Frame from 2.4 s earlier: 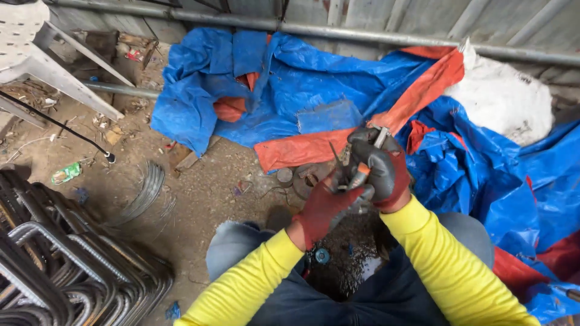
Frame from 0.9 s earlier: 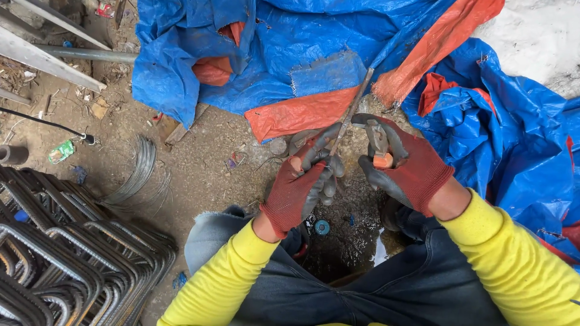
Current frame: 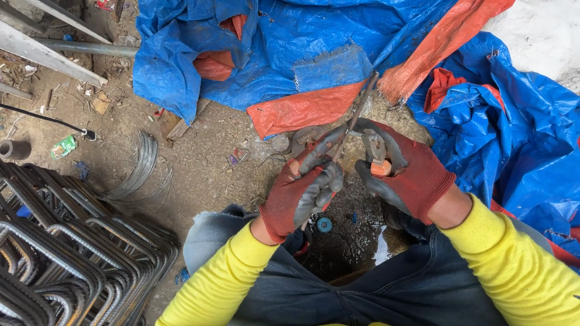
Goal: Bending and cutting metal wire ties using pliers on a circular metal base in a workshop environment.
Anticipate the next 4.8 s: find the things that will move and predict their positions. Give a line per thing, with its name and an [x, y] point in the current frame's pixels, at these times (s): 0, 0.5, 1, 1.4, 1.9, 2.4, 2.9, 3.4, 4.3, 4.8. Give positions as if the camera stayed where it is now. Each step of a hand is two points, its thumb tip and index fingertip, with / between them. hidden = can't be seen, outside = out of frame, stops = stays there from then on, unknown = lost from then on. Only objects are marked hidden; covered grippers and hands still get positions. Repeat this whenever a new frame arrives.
thin metal rod: [346, 136] [346, 136] [345, 137] [340, 153] [340, 155] [337, 154] [345, 150] [339, 148] [341, 155] [340, 154]
left hand: [328, 164]/[336, 133] [317, 168]/[332, 138] [323, 173]/[336, 142] [325, 166]/[345, 149] [325, 163]/[338, 161] [322, 162]/[331, 161] [327, 174]/[342, 145] [316, 172]/[337, 148] [321, 171]/[338, 147] [323, 171]/[339, 145]
right hand: [353, 167]/[362, 113] [354, 167]/[364, 118] [352, 166]/[359, 115] [353, 170]/[358, 118] [352, 171]/[358, 119] [351, 169]/[365, 117] [342, 185]/[348, 122] [345, 173]/[346, 126] [348, 190]/[355, 117] [349, 174]/[350, 125]

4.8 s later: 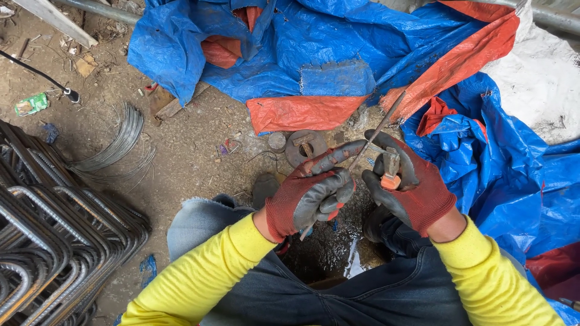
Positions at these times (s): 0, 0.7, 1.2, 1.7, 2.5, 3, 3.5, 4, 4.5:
orange-handled pliers: [391, 173] [389, 171] [389, 171] [389, 171] [388, 170] [388, 171] [387, 171] [386, 170] [349, 162]
thin metal rod: [357, 158] [355, 156] [355, 158] [355, 158] [351, 160] [351, 161] [359, 156] [360, 155] [287, 109]
left hand: [339, 172]/[356, 151] [328, 169]/[352, 157] [342, 173]/[354, 152] [334, 177]/[352, 151] [337, 172]/[354, 150] [337, 172]/[354, 151] [329, 177]/[358, 162] [334, 173]/[354, 154] [283, 133]/[284, 123]
right hand: [361, 179]/[369, 132] [365, 177]/[372, 137] [363, 191]/[379, 133] [359, 190]/[382, 132] [362, 187]/[379, 136] [361, 185]/[377, 137] [358, 184]/[373, 140] [359, 188]/[373, 141] [329, 168]/[338, 156]

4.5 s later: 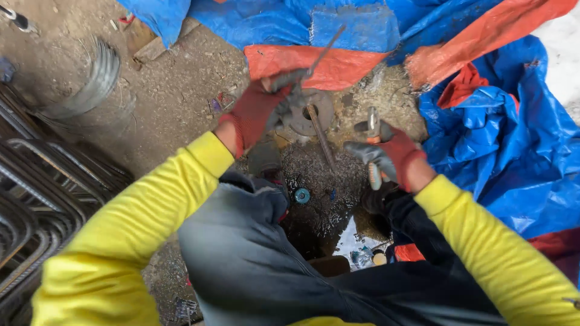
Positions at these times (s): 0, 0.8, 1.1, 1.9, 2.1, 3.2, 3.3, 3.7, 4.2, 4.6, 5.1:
orange-handled pliers: [373, 142] [314, 136] [323, 144] [312, 151] [308, 148] [282, 130] [281, 129] [285, 133] [283, 134] [282, 129] [281, 129]
thin metal rod: [313, 68] [300, 111] [288, 131] [295, 122] [295, 120] [302, 120] [302, 124] [308, 111] [306, 114] [304, 121] [303, 124]
left hand: [304, 99]/[305, 85] [294, 121]/[297, 119] [284, 137]/[281, 138] [287, 129]/[287, 125] [286, 126]/[284, 120] [288, 145]/[280, 131] [289, 143]/[281, 129] [290, 142]/[284, 129] [289, 145]/[278, 128] [284, 141]/[276, 123] [281, 141]/[274, 125]
right hand: [350, 146]/[360, 133] [297, 137]/[301, 136] [312, 141]/[316, 141] [306, 155]/[311, 154] [297, 152]/[303, 149] [290, 137]/[292, 142] [290, 132]/[292, 140] [300, 121]/[305, 116] [304, 127]/[307, 120] [290, 132]/[290, 135] [292, 137]/[291, 137]

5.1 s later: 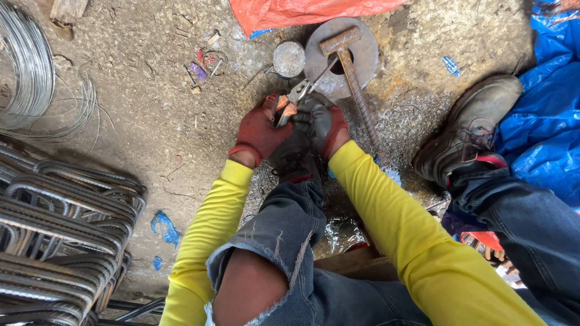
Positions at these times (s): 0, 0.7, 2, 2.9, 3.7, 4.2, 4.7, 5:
right hand: [308, 103]/[306, 100] [305, 106]/[303, 103] [307, 104]/[305, 99] [308, 100]/[306, 95] [306, 98]/[306, 93] [308, 99]/[307, 94] [309, 101]/[305, 96] [304, 114]/[301, 110]

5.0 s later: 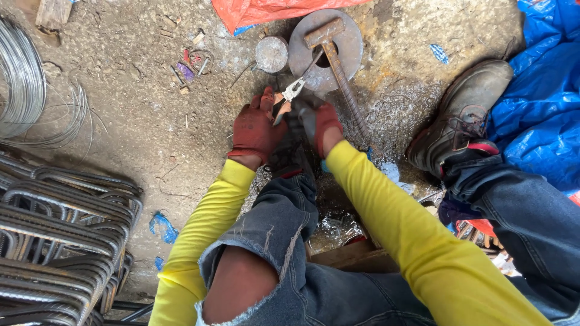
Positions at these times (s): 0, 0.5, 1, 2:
rusty hammer with rebar handle: [340, 76] [341, 81] [329, 109] [344, 101]
right hand: [288, 108]/[286, 104] [337, 117]/[340, 109] [334, 132]/[333, 141] [362, 120]/[346, 110]

